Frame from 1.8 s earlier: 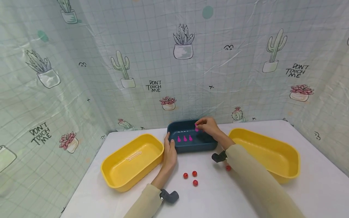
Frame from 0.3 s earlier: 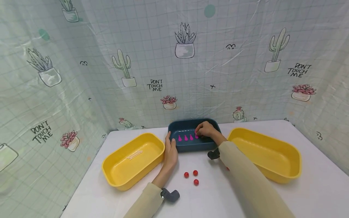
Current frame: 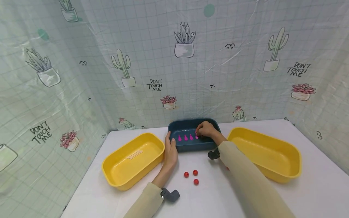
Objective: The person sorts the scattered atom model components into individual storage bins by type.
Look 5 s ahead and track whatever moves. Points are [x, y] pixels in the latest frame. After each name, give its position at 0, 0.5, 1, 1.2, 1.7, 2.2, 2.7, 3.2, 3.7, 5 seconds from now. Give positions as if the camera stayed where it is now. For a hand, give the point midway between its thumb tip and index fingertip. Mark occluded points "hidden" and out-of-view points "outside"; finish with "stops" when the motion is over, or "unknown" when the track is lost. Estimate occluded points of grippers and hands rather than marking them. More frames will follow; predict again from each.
right hand: [196, 134] [196, 135] [196, 134] [196, 133] [198, 124] [222, 123] [265, 124] [279, 132] [276, 138] [274, 137]

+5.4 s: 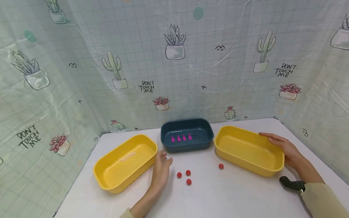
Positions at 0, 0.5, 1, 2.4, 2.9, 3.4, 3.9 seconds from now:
red atom ball: [179, 175] [179, 175] [179, 174] [179, 170] [184, 161] [193, 148] [202, 141]
left hand: [166, 154] [179, 167] [180, 174] [180, 170] [183, 162] [193, 149] [203, 142]

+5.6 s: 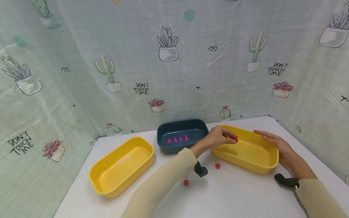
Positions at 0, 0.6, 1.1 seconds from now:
red atom ball: [236, 140] [241, 144] [242, 147]
left hand: [236, 141] [241, 145] [242, 148]

